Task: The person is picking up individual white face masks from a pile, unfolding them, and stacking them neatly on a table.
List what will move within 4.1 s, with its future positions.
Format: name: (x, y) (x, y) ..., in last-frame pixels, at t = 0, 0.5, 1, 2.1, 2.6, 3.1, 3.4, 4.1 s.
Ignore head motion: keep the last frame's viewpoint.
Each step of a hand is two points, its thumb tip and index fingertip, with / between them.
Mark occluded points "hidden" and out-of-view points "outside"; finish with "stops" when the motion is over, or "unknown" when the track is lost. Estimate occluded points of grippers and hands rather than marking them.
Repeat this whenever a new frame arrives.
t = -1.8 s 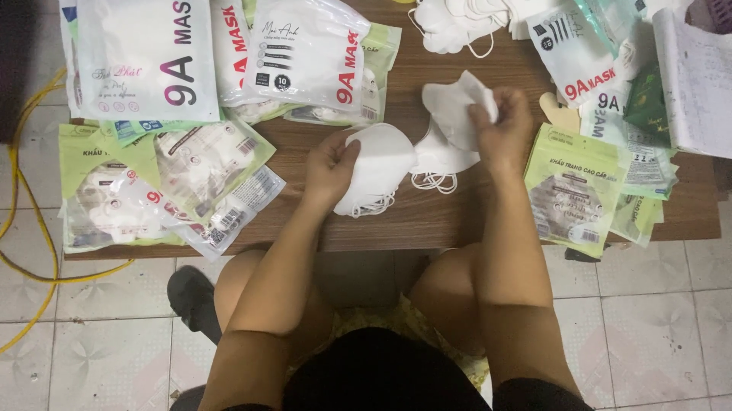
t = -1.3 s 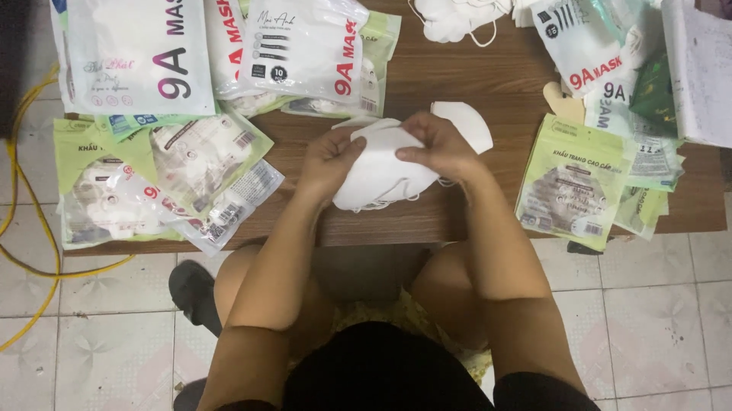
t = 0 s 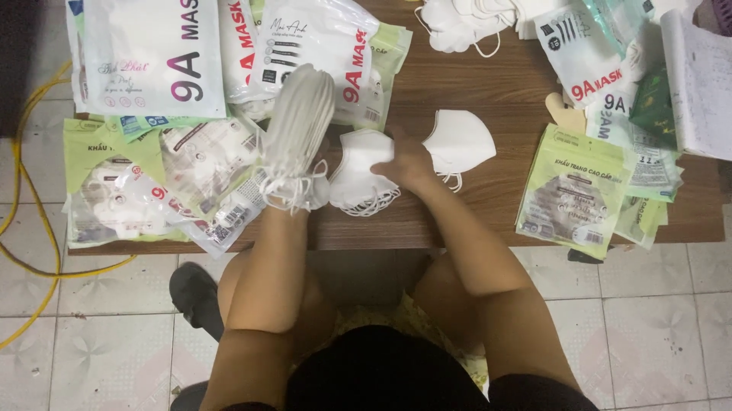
thick stack of white face masks: (297, 137) (371, 150) (369, 156) (377, 162) (357, 140) (369, 158) (379, 186) (378, 156)
smaller stack of white face masks: (364, 171) (443, 141) (437, 148) (472, 135) (460, 129) (475, 108) stops
left hand: (287, 120)/(311, 106) (337, 123)/(340, 115) (344, 132)/(347, 125) (360, 136)/(358, 126) (325, 125)/(331, 121) (339, 137)/(336, 118) (348, 138)/(353, 137) (339, 127)/(359, 132)
right hand: (371, 168)/(389, 133) (455, 140)/(470, 105) (460, 125)/(464, 119) (412, 126)/(415, 119) (434, 164)/(430, 133) (388, 176)/(394, 111) (397, 174)/(390, 150) (384, 165)/(390, 160)

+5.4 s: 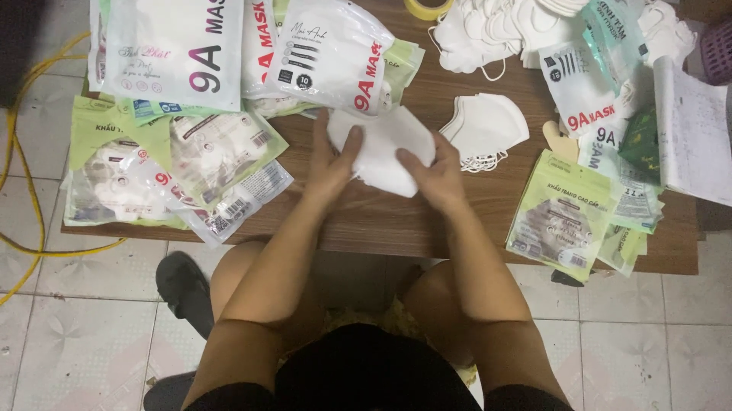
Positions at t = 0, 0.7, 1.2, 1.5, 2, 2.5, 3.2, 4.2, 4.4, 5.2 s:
thick stack of white face masks: (383, 150) (370, 174) stops
left hand: (365, 126)/(331, 113) (349, 122)/(376, 130) (348, 126)/(376, 131) (351, 124)/(378, 133) (349, 123)/(376, 130) (347, 123)/(377, 131) (347, 125)/(377, 137) (344, 123)/(378, 138) (343, 124)/(377, 139) (343, 130)/(371, 133)
right hand: (394, 154)/(408, 142) (406, 164)/(391, 153) (400, 172)/(391, 157) (394, 179)/(390, 157) (397, 174)/(393, 156) (395, 175)/(393, 156) (387, 185)/(389, 159) (378, 205)/(386, 156) (383, 197)/(387, 152) (386, 191)/(392, 144)

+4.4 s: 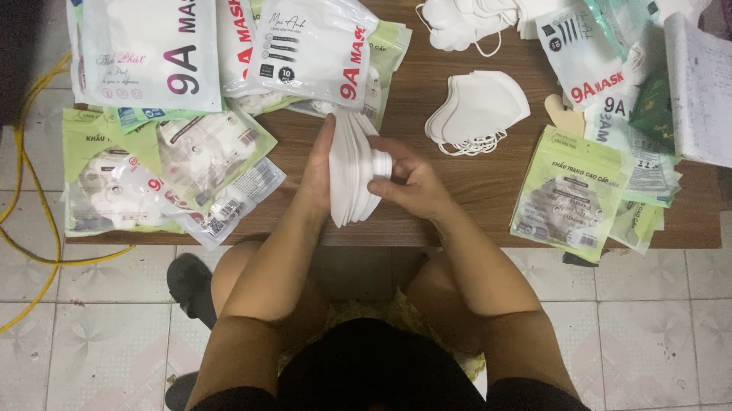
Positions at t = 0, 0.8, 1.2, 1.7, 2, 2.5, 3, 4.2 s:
right hand: (370, 189)/(370, 141) (370, 183)/(372, 132) (377, 168)/(374, 136) (375, 177)/(375, 143) (382, 165)/(373, 143) (370, 178)/(371, 144) (381, 164)/(372, 143) (366, 184)/(368, 145)

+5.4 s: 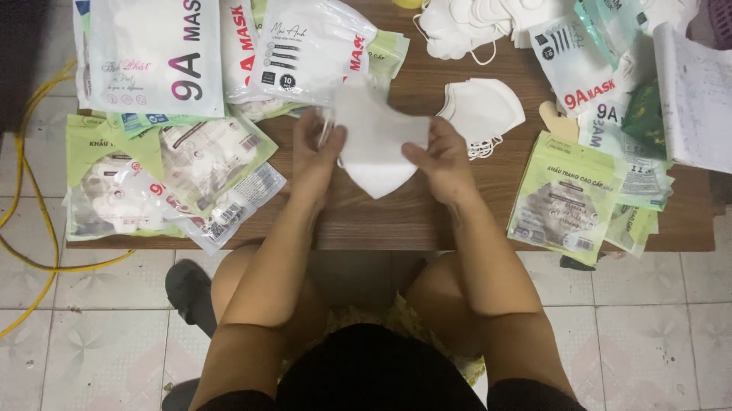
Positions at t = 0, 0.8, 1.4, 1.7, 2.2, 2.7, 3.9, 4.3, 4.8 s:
thick stack of white face masks: (375, 146) (389, 150) (394, 175) (395, 203) (384, 171) (403, 182) (443, 163) (437, 175) (415, 171)
left hand: (347, 128)/(312, 114) (380, 185)/(375, 172) (365, 179)/(379, 170) (374, 205)/(378, 187) (384, 211)/(375, 191) (399, 211)/(393, 208) (534, 240)/(533, 211) (536, 253)/(540, 223) (519, 233)/(521, 200)
right hand: (403, 148)/(411, 122) (394, 177)/(410, 154) (415, 196)/(408, 172) (417, 209)/(411, 188) (422, 191)/(425, 163) (426, 203)/(428, 172) (481, 198)/(457, 169) (477, 206)/(450, 180) (454, 204)/(428, 175)

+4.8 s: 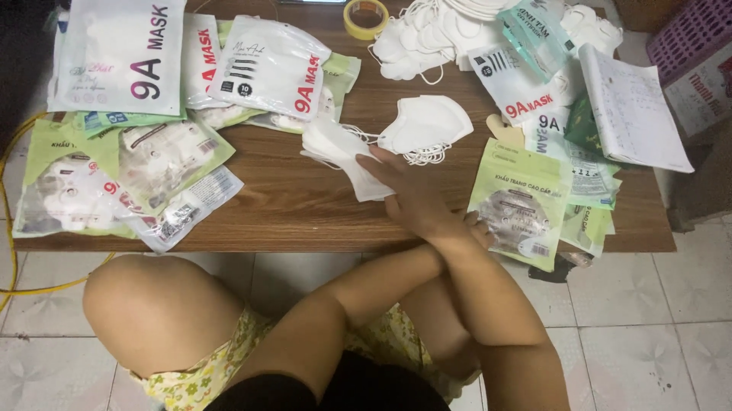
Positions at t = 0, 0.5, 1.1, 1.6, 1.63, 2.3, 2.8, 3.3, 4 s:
thick stack of white face masks: (347, 158) (353, 158) (356, 137) (331, 125) (333, 123) (393, 134) (396, 133) (395, 143) (394, 150)
light green mask pouch with clear window: (517, 204) (514, 204) (521, 188) (337, 191) (328, 186) (306, 182) (289, 198) (278, 193) (286, 188)
left hand: (471, 234)/(471, 203) (383, 246)/(382, 216) (405, 179)/(393, 151) (291, 197)/(287, 195) (282, 198)/(278, 197) (382, 210)/(363, 174) (345, 225)/(334, 197) (328, 205)/(326, 204) (333, 205)/(326, 194)
right hand: (390, 193)/(358, 161) (396, 192)/(363, 159) (396, 180)/(368, 144) (365, 159)/(352, 124) (366, 154)/(357, 119) (414, 144)/(413, 118) (419, 145)/(418, 118) (419, 153)/(416, 125) (416, 157)/(413, 131)

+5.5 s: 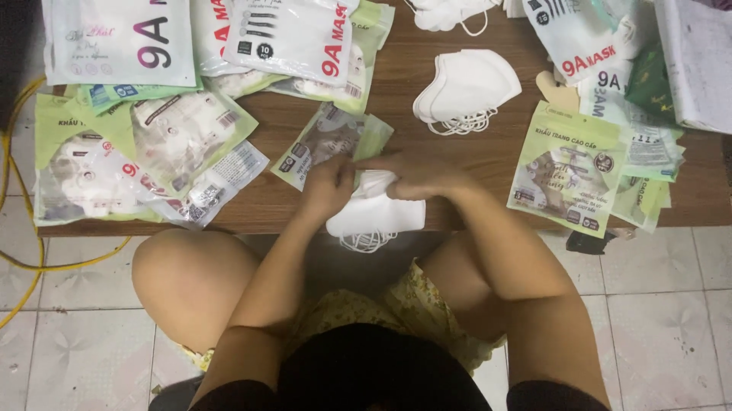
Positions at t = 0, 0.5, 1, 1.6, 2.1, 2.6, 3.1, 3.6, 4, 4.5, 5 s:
thick stack of white face masks: (375, 211) (377, 218) (395, 210) (383, 165) (359, 170) (320, 175) hidden hidden hidden hidden hidden
smaller stack of white face masks: (467, 88) (467, 88) (467, 88) (467, 88) (467, 88) (467, 88) (467, 88) (467, 88) (467, 88) (467, 88) (449, 97)
light green mask pouch with clear window: (332, 150) (323, 160) (330, 148) (291, 147) (305, 160) (318, 173) (337, 192) (354, 216) (292, 160) (242, 22) (218, 37)
left hand: (349, 165)/(352, 163) (344, 158)/(339, 144) (330, 155)/(331, 140) (338, 150)/(333, 144) (350, 167)/(348, 157) (382, 189)/(377, 190) (361, 169)/(357, 161) (346, 180)/(343, 179) (284, 151)/(281, 144) (236, 165)/(198, 138) (291, 166)/(280, 149)
right hand: (397, 195)/(356, 168) (391, 203)/(354, 187) (420, 187)/(397, 168) (410, 161)/(393, 134) (369, 169)/(361, 140) (357, 179)/(361, 155) (378, 163)/(373, 150) (405, 144)/(390, 142) (359, 166)/(366, 153) (297, 18)/outside (469, 90)/(475, 72)

